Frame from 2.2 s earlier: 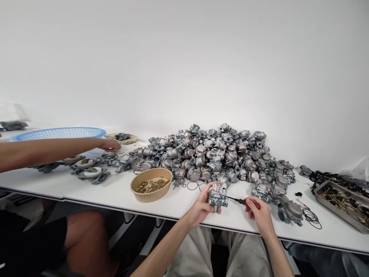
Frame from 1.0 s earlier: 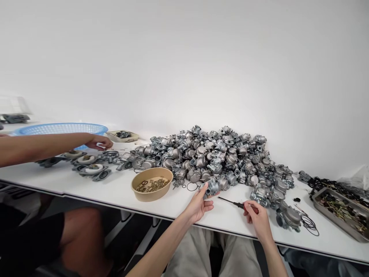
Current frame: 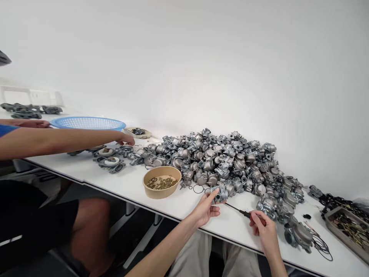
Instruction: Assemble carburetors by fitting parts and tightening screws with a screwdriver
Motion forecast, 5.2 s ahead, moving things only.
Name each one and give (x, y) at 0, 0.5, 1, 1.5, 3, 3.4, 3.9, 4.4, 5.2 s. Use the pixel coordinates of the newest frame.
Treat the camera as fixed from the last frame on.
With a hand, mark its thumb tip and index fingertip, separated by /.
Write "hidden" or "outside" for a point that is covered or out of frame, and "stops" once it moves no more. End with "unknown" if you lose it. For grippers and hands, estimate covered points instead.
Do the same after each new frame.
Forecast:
silver metal carburetor: (218, 195) (218, 196) (215, 197) (220, 202) (223, 204) stops
red and black screwdriver: (246, 214) (245, 215) (246, 215) (246, 215) (256, 213) (255, 219) (254, 219) (255, 216) (256, 216)
left hand: (220, 186)/(216, 193) (221, 188)/(216, 193) (213, 182)/(215, 193) (224, 198)/(218, 190) (228, 211)/(224, 199) stops
right hand: (252, 211)/(249, 214) (252, 212)/(249, 215) (252, 212)/(249, 216) (252, 212)/(248, 216) (263, 212)/(262, 215) (263, 215)/(264, 221) (260, 214)/(262, 221) (263, 214)/(263, 219) (264, 214)/(264, 218)

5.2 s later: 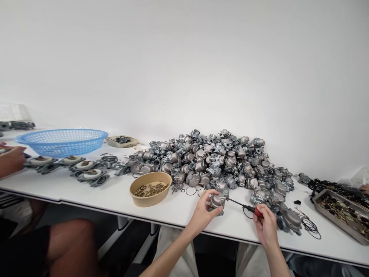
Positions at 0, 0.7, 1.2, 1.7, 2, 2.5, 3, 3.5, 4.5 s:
red and black screwdriver: (250, 208) (250, 209) (257, 210) (251, 210) (251, 209) (250, 209) (250, 211) stops
left hand: (222, 206)/(218, 195) (220, 206)/(219, 193) (219, 205)/(219, 193) (217, 204)/(217, 192) (217, 204)/(217, 191) (216, 202)/(217, 189) (219, 204)/(218, 189) (223, 208)/(219, 191) (212, 205)/(213, 190)
right hand: (256, 205)/(257, 209) (256, 205)/(256, 209) (265, 208)/(264, 211) (260, 207)/(260, 211) (259, 207)/(259, 209) (258, 206)/(258, 210) stops

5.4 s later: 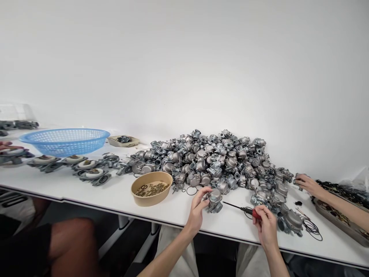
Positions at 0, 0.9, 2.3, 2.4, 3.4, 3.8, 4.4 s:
left hand: (209, 200)/(211, 192) (212, 204)/(211, 189) (218, 215)/(215, 189) stops
right hand: (255, 206)/(254, 212) (255, 206)/(255, 212) (254, 205)/(255, 212) (255, 206)/(255, 212) (251, 203)/(252, 213) (251, 204)/(252, 212) (246, 208)/(250, 213)

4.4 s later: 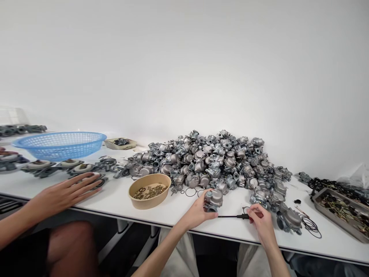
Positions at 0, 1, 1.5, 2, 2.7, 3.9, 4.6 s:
red and black screwdriver: (244, 216) (246, 213) (246, 211) (246, 210) (244, 209) (243, 209) (237, 209)
right hand: (246, 207)/(250, 213) (251, 205)/(249, 212) (252, 205)/(250, 210) (251, 205)/(250, 210) (247, 208)/(248, 209) (245, 212)/(247, 209) (238, 211)/(237, 209)

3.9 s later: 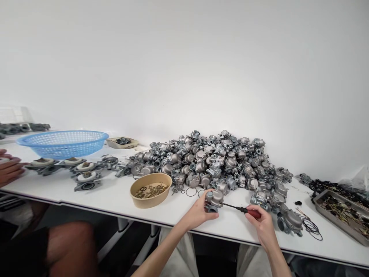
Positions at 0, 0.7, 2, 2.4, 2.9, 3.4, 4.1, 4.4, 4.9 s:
right hand: (246, 213)/(247, 210) (239, 211)/(238, 209) (249, 213)/(249, 211) (248, 212)/(249, 209) (250, 213)/(248, 211) (253, 212)/(252, 209) stops

